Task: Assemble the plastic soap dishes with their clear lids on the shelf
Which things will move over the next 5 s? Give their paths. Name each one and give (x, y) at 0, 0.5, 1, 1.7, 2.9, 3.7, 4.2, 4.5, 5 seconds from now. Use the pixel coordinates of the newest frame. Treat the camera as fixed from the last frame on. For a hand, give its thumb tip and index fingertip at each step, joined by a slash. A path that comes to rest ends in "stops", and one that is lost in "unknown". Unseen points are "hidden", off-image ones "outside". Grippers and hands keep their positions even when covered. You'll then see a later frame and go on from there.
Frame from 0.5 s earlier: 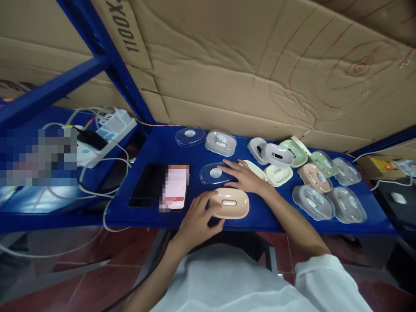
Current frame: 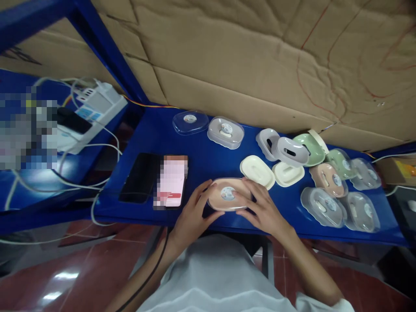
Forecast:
peach slotted soap tray: (229, 196) (229, 197) (256, 145) (256, 132) stops
clear lid with sticker: (228, 193) (229, 195) (258, 141) (259, 128) stops
cream soap dish base: (257, 172) (257, 172) (257, 172) (260, 166) (229, 187) (233, 190) (235, 189) (232, 194) (227, 191)
gray slotted soap tray: (292, 152) (292, 152) (292, 152) (292, 152) (245, 162) (254, 157) (254, 157) (244, 170) (228, 186)
left hand: (221, 210)/(217, 184) (221, 211)/(219, 186) (216, 206)/(218, 187) (215, 207)/(223, 194) (220, 198)/(223, 183) (220, 199)/(224, 189) (220, 199)/(224, 188) (223, 200)/(219, 175) (221, 201)/(223, 190)
right hand: (239, 211)/(231, 195) (239, 211)/(236, 195) (258, 162)/(269, 142) (252, 191)/(245, 180) (251, 178)/(244, 167) (257, 174)/(253, 162) (256, 175)/(252, 162) (252, 185)/(246, 178) (236, 196)/(226, 192)

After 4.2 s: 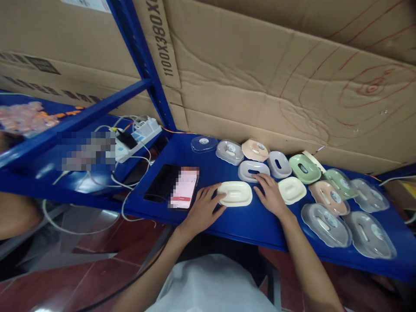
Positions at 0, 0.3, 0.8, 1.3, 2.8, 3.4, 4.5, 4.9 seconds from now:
gray slotted soap tray: (254, 172) (244, 181) (230, 193) (231, 196) (233, 206) (229, 182) (223, 172) (223, 172)
clear lid with sticker: (204, 143) (204, 143) (204, 143) (198, 148) (235, 201) (229, 178) (224, 168) (224, 168)
cream soap dish base: (291, 190) (291, 190) (291, 190) (291, 190) (291, 190) (279, 191) (241, 195) (242, 195)
gray slotted soap tray: (279, 165) (279, 165) (279, 165) (279, 165) (279, 165) (279, 165) (243, 192) (244, 195)
left hand: (223, 205)/(227, 196) (225, 206)/(223, 182) (223, 207)/(225, 197) (221, 209)/(224, 199) (224, 216)/(227, 190) (232, 205)/(236, 185) (232, 208)/(235, 196) (233, 206)/(235, 196)
right hand: (255, 186)/(252, 176) (251, 193)/(246, 188) (236, 201)/(228, 197) (198, 157)/(193, 140) (234, 220)/(227, 202) (263, 209)/(268, 190) (246, 209)/(241, 202) (247, 208)/(241, 202)

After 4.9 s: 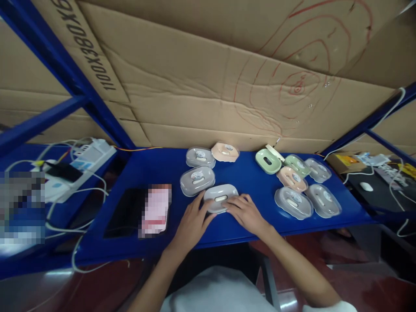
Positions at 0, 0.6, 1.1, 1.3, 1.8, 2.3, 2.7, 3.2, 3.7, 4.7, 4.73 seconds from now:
gray slotted soap tray: (220, 198) (219, 204) (220, 203) (220, 203) (221, 203) (220, 203) (222, 210) (222, 212) (221, 211) (212, 180) (212, 179)
clear lid with sticker: hidden hidden (270, 158) (270, 158) (261, 162) (249, 166) (220, 202) (223, 208) (222, 207) (213, 176) (214, 175)
green slotted soap tray: (268, 161) (268, 161) (252, 163) (237, 175) (237, 175) (237, 175) (237, 175) (237, 175) (237, 175) (241, 176) (243, 177)
left hand: (213, 213)/(213, 202) (213, 217)/(212, 206) (212, 217)/(212, 205) (211, 217)/(213, 204) (212, 218)/(213, 205) (212, 217)/(213, 204) (212, 222)/(209, 197) (211, 221)/(211, 198) (214, 222)/(216, 199) (215, 205)/(215, 186) (216, 203)/(216, 185)
right hand: (227, 210)/(220, 206) (288, 194)/(289, 184) (250, 176)/(250, 171) (253, 169)/(251, 165) (255, 165)/(262, 158) (247, 174)/(250, 165) (229, 219)/(216, 206) (228, 227)/(219, 216) (223, 229)/(216, 213) (242, 189)/(241, 180) (243, 192)/(242, 183)

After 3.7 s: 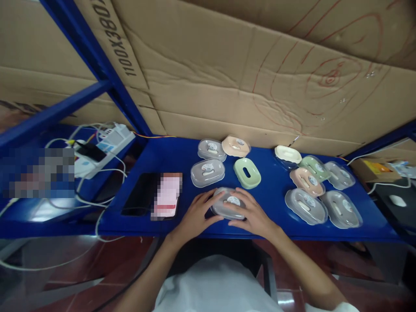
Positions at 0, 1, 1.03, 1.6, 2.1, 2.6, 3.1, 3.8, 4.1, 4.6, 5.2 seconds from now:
gray slotted soap tray: (228, 205) (222, 173) (222, 172) (224, 167) stops
clear lid with sticker: (230, 201) (224, 169) (224, 168) (226, 163) stops
green slotted soap tray: (247, 172) (252, 172) (254, 174) (226, 200) (208, 195) (234, 201) (226, 199) (230, 198) (230, 199) (230, 199) (231, 203)
cream soap dish base: (288, 154) (288, 154) (288, 154) (288, 153) (247, 191) (233, 213) (226, 198) (230, 198) (230, 198) (230, 199) hidden
clear lid with sticker: (286, 163) (286, 163) (286, 163) (286, 163) (286, 163) (286, 163) (286, 157) (258, 182) (255, 184) (256, 175) (233, 202)
left hand: (220, 214)/(225, 193) (223, 198)/(225, 180) (224, 196)/(226, 178) (228, 208)/(230, 204) (203, 213)/(209, 202) (227, 217)/(231, 205) (217, 214)/(225, 204) (220, 209)/(222, 190) (221, 210)/(222, 189) (222, 211)/(218, 185) (223, 215)/(222, 188)
right hand: (229, 222)/(224, 206) (251, 185)/(251, 176) (253, 188)/(252, 179) (278, 169)/(276, 158) (246, 205)/(235, 197) (245, 216)/(238, 205) (281, 168)/(280, 158) (262, 187)/(263, 177) (252, 196)/(258, 179) (252, 187)/(258, 175) (242, 219)/(231, 208)

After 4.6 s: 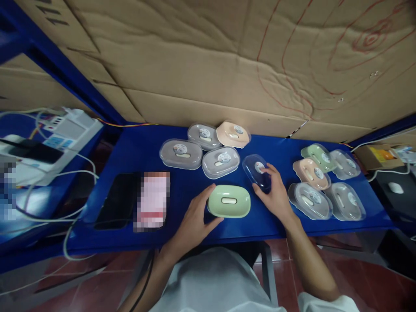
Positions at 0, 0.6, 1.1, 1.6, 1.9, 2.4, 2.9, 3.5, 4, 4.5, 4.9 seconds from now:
gray slotted soap tray: (221, 162) (221, 162) (221, 162) (221, 162) (221, 162) (221, 162) (221, 162) (221, 162) (221, 162) (224, 184) (229, 187)
clear lid with sticker: (223, 159) (223, 159) (223, 159) (223, 159) (223, 159) (223, 159) (223, 159) (223, 159) (222, 157) (224, 176) (228, 161)
green slotted soap tray: (229, 201) (229, 206) (241, 204) (277, 147) stops
clear lid with sticker: (257, 171) (232, 204) (242, 201) (279, 143) stops
clear lid with sticker: (312, 198) (312, 198) (312, 198) (306, 195) (251, 202) (251, 171) (254, 169) stops
gray slotted soap tray: (310, 202) (310, 202) (310, 202) (303, 199) (250, 206) (233, 209) (232, 202) (294, 187) stops
cream soap dish base: hidden hidden hidden hidden hidden (232, 209) (230, 219) (227, 212) (279, 167) (288, 172) (288, 172)
left hand: (219, 215)/(214, 186) (221, 219)/(219, 189) (219, 214)/(217, 188) (218, 213)/(225, 201) (224, 225)/(228, 199) (225, 222)/(232, 210) (225, 219)/(232, 203) (227, 217)/(229, 214) (218, 181)/(222, 168) (219, 197)/(217, 180) (215, 202)/(219, 185)
right hand: (253, 186)/(260, 171) (242, 223)/(230, 212) (247, 219)/(241, 206) (299, 201)/(315, 188) (255, 223)/(253, 204) (262, 185)/(262, 173) (239, 221)/(233, 203) (259, 206)/(258, 190) (280, 181)/(277, 170) (231, 201)/(222, 189) (226, 204)/(222, 192)

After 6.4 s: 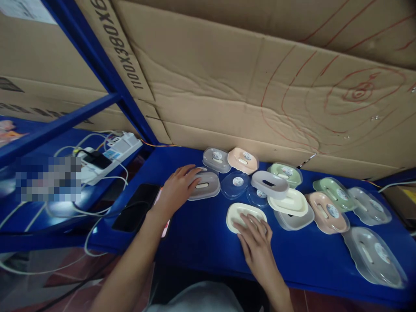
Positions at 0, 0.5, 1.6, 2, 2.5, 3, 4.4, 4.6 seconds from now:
peach slotted soap tray: (243, 161) (243, 161) (243, 161) (243, 161) (243, 161) (243, 161) (246, 171) (247, 167)
clear lid with sticker: (217, 156) (217, 156) (217, 156) (211, 156) (196, 158) (188, 152) stops
gray slotted soap tray: (216, 161) (216, 161) (216, 161) (216, 161) (211, 162) (212, 161) (211, 167) (211, 167)
left hand: (199, 178)/(202, 170) (203, 197)/(207, 190) (210, 229)/(218, 221) (204, 243)/(214, 237) (206, 239)/(214, 235) (205, 235)/(215, 231) (207, 228)/(213, 216) (207, 228)/(213, 216)
right hand: (244, 236)/(232, 225) (242, 236)/(230, 224) (225, 186)/(220, 175) (213, 166)/(216, 153) (215, 166)/(212, 165) (217, 167)/(215, 165) (246, 172)/(246, 170) (248, 168)/(248, 166)

